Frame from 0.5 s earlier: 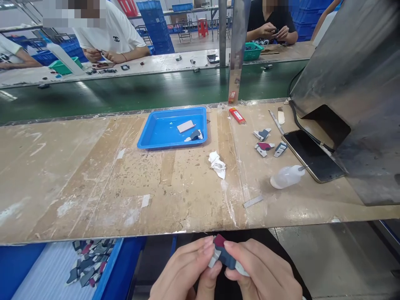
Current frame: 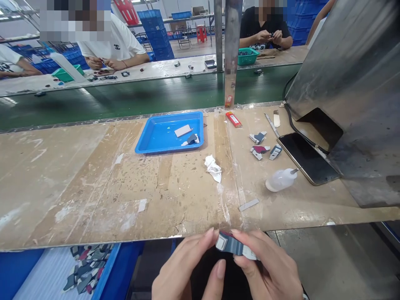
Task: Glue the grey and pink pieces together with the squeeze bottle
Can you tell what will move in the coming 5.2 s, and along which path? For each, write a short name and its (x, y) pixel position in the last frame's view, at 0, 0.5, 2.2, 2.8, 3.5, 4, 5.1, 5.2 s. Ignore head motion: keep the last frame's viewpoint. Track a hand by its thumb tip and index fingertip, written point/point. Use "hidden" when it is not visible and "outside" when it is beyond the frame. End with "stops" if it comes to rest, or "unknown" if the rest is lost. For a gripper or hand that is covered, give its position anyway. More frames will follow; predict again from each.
translucent squeeze bottle: (281, 179) (281, 179) (289, 200) (262, 218) (248, 219) hidden (265, 213) (264, 214)
grey and pink plastic piece assembly: (234, 246) (224, 244) (214, 214) stops
right hand: (238, 258)/(231, 238) (228, 259)/(221, 234) (286, 210)/(284, 190) (266, 230)/(257, 212) (254, 237)/(247, 212) unknown

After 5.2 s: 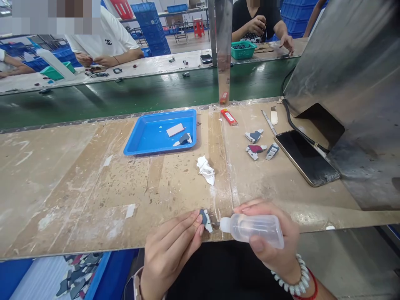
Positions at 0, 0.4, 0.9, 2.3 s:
translucent squeeze bottle: (254, 229) (247, 232) (248, 234) (279, 194)
grey and pink plastic piece assembly: (205, 220) (203, 218) (203, 218) outside
left hand: (199, 227)/(203, 230) (196, 223)/(203, 225) (194, 221)/(202, 226) outside/(235, 288)
right hand: (245, 242)/(243, 217) (237, 266)/(234, 218) (239, 257)/(235, 218) outside/(231, 282)

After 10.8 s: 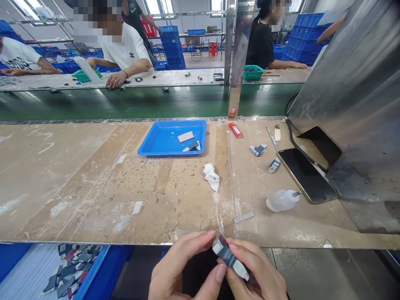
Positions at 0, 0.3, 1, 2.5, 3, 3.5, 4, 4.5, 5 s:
translucent squeeze bottle: (282, 200) (282, 200) (281, 198) hidden (243, 214) (263, 219) (271, 218) (271, 221) (267, 220)
grey and pink plastic piece assembly: (229, 257) (222, 253) (208, 217) (210, 210) (211, 211) (211, 211) (221, 222) (221, 217) (219, 214)
right hand: (229, 256)/(228, 250) (225, 263)/(226, 251) (273, 208)/(281, 189) unknown

